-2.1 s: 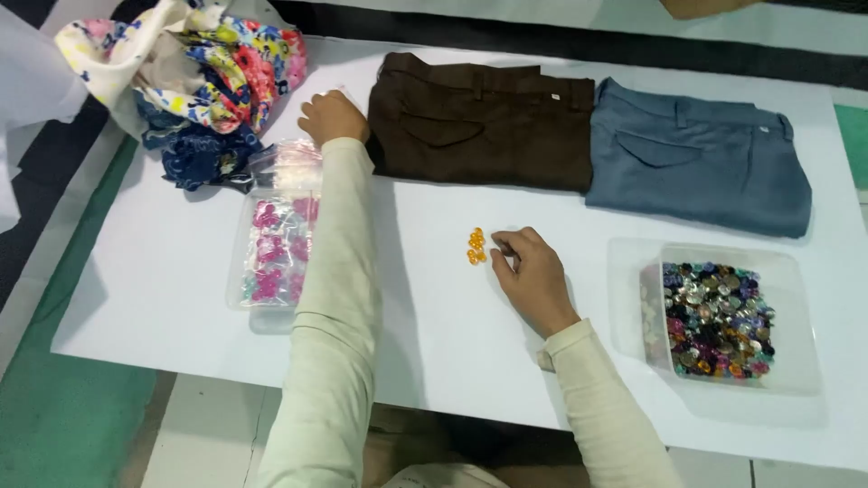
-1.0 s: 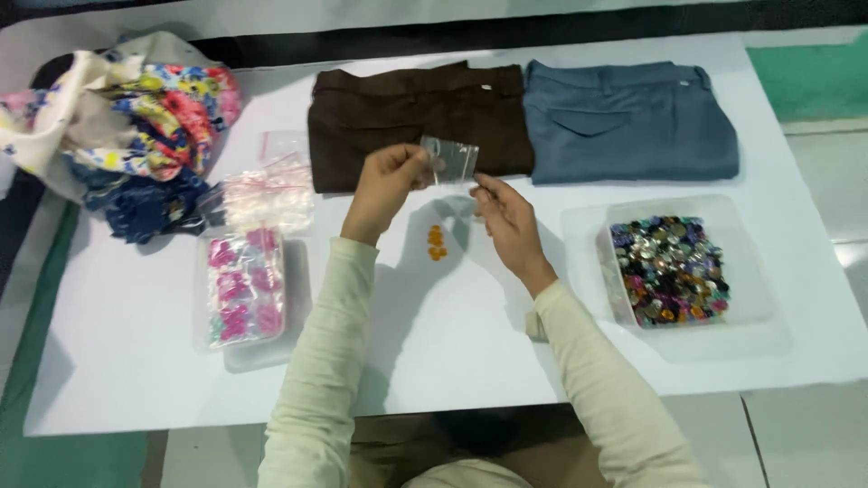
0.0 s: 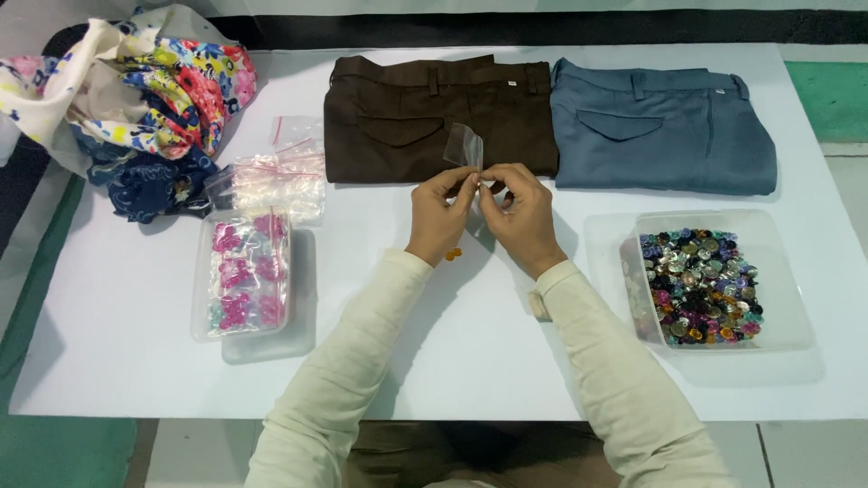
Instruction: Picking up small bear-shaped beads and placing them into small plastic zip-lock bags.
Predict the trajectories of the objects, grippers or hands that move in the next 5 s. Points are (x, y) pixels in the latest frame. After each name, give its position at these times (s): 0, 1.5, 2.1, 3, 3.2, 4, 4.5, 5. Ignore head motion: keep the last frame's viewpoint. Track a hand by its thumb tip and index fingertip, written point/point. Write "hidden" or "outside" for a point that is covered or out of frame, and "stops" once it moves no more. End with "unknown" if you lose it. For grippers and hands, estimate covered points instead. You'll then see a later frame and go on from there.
small clear zip-lock bag: (465, 149) (459, 176) (476, 160) (468, 174) (469, 179) (473, 195) (469, 193) (458, 192)
left hand: (476, 174)/(481, 170) (492, 195)/(494, 193) (479, 186)/(478, 187) (463, 184)/(465, 171) (471, 182)/(475, 170) (497, 218)/(492, 179) (490, 217)/(485, 182) (485, 210)/(481, 206)
right hand: (483, 186)/(479, 181) (496, 178)/(485, 184) (497, 183)/(497, 184) (485, 195)/(475, 197) (481, 192)/(477, 195) (476, 205)/(483, 202) (469, 204)/(482, 206) (465, 220)/(457, 187)

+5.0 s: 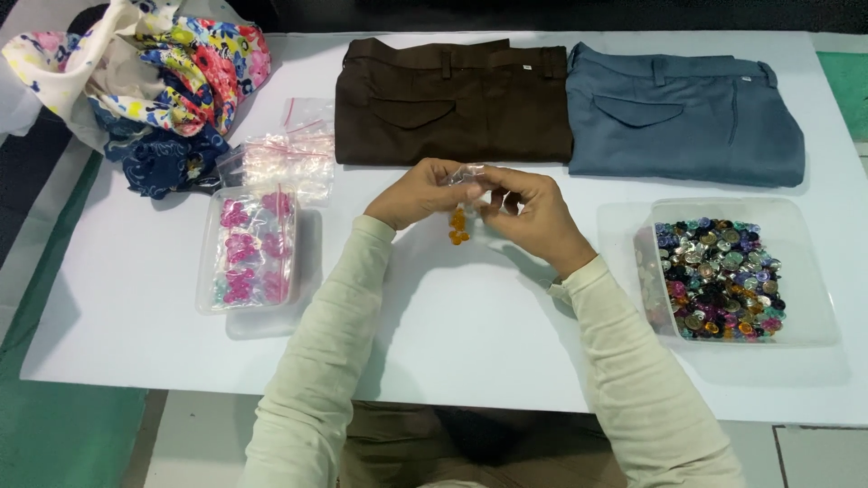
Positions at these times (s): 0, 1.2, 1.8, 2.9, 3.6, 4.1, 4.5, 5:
small clear zip-lock bag: (467, 179) (465, 183) (453, 184) (421, 185) (431, 179) (444, 196) (420, 168) (413, 163)
left hand: (493, 197)/(489, 194) (491, 210)/(487, 181) (480, 202)/(478, 178) (443, 198)/(432, 158) (451, 200)/(439, 153) (467, 212)/(454, 164) (438, 184)/(417, 141) (432, 178)/(410, 139)
right hand: (472, 208)/(465, 174) (481, 221)/(464, 182) (477, 216)/(461, 180) (467, 219)/(452, 212) (481, 190)/(473, 181) (471, 182)/(457, 170) (474, 220)/(439, 213) (463, 227)/(450, 227)

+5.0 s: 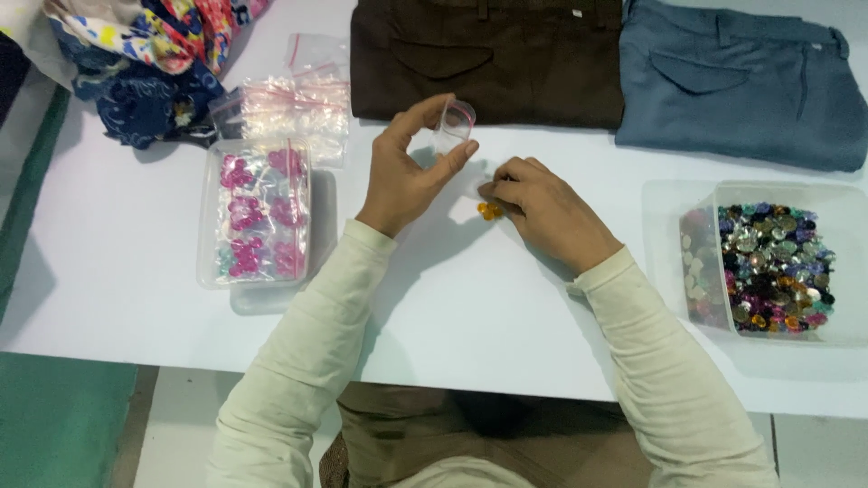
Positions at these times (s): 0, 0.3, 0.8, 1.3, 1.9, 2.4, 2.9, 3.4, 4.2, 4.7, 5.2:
small clear zip-lock bag: (454, 127) (452, 134) (463, 148) (486, 167) (459, 140) (463, 152) (459, 142) (452, 142) (494, 173) (519, 221) (493, 199)
cluster of orange beads: (490, 210) (490, 210) (490, 210) (490, 210) (490, 210) (449, 168) (444, 163) (439, 158) (479, 182) (522, 239) (499, 207)
left hand: (475, 147)/(453, 98) (479, 154)/(456, 95) (490, 169)/(474, 112) (514, 185)/(500, 131) (484, 156)/(463, 113) (490, 169)/(471, 119) (493, 149)/(474, 104) (479, 150)/(454, 106) (518, 189)/(505, 142) (517, 195)/(514, 188) (471, 183)/(462, 183)
right hand: (498, 202)/(482, 200) (507, 185)/(492, 179) (521, 158)/(511, 146) (513, 158)/(514, 136) (498, 227)/(486, 207) (514, 186)/(503, 170) (535, 155)/(528, 138) (482, 218)/(470, 209) (524, 165)/(517, 142) (525, 179)/(517, 176) (507, 200)/(501, 184)

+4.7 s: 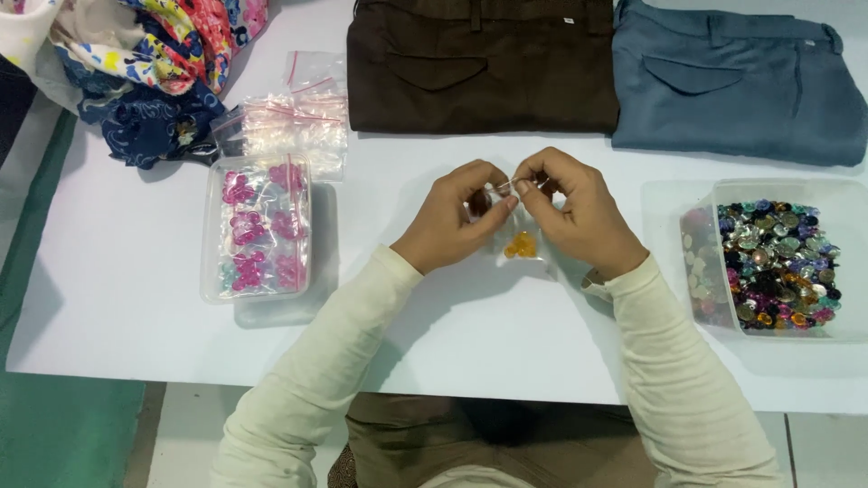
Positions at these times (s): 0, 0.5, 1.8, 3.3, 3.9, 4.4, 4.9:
small clear zip-lock bag: (517, 228) (492, 206) (488, 235) (469, 254) (486, 208) (490, 211) (421, 265)
cluster of orange beads: (521, 245) (498, 214) (482, 243) (465, 263) (483, 222) (486, 229) (433, 278)
left hand: (514, 202)/(511, 195) (469, 192)/(460, 192) (485, 208)/(491, 210) (483, 227)/(487, 228) (482, 242)/(481, 196) (481, 253)/(478, 218) (400, 286)/(399, 277)
right hand: (521, 186)/(513, 183) (504, 207)/(498, 191) (502, 219)/(505, 207) (497, 235)/(506, 242) (511, 196)/(514, 194) (504, 204)/(501, 183) (414, 312)/(402, 283)

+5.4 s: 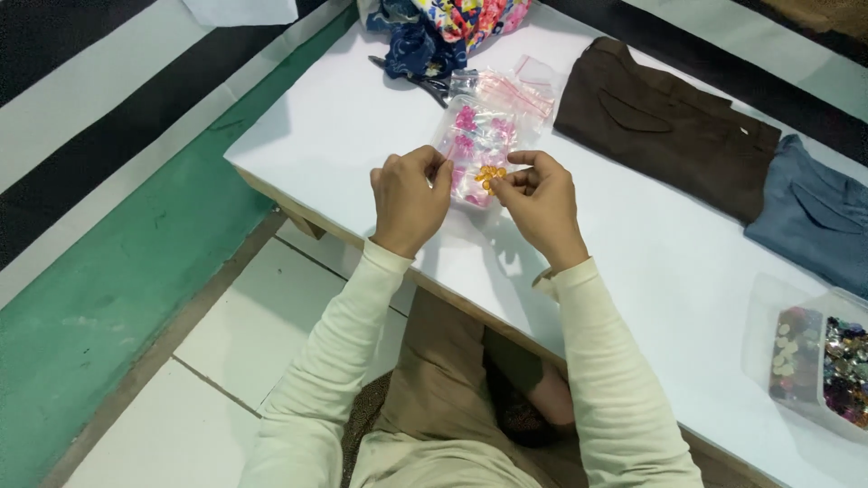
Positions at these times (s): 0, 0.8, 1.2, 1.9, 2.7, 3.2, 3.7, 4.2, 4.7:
cluster of orange beads: (490, 176) (481, 186) (484, 193) stops
left hand: (449, 165)/(449, 171) (453, 173)/(434, 168) (547, 222)/(547, 214) (864, 374)/outside outside (848, 345)/(856, 351) (845, 339)/(858, 345) (832, 345)/(822, 350) (836, 352)/(829, 356)
right hand: (494, 183)/(508, 161) (487, 192)/(485, 188) (574, 228)/(577, 221) outside outside outside outside outside outside

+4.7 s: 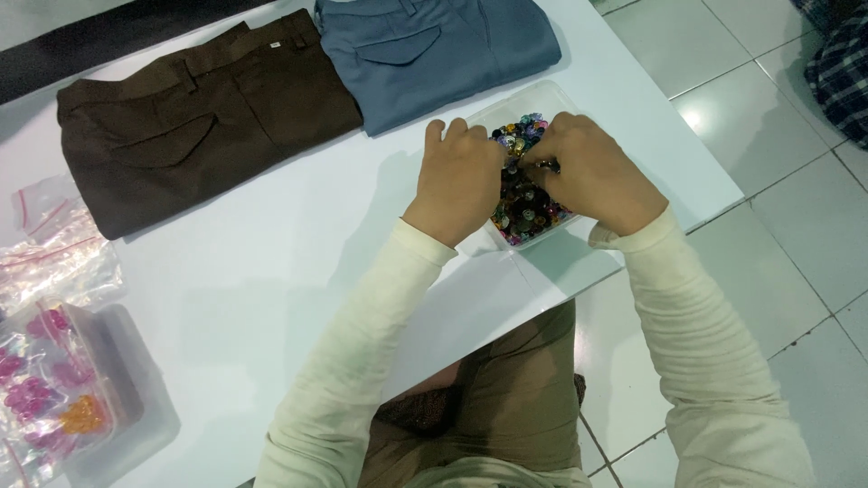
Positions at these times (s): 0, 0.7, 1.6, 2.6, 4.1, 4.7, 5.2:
left hand: (484, 170)/(485, 175) (493, 187)/(491, 196) (481, 170)/(485, 179) (508, 126)/(520, 121) (499, 169)/(507, 170) (503, 160)/(511, 164) (490, 133)/(500, 112)
right hand: (532, 173)/(528, 163) (532, 192)/(527, 181) (515, 191)/(521, 186) (569, 156)/(561, 142) (549, 164)/(539, 148) (558, 161)/(535, 139) (517, 139)/(503, 133)

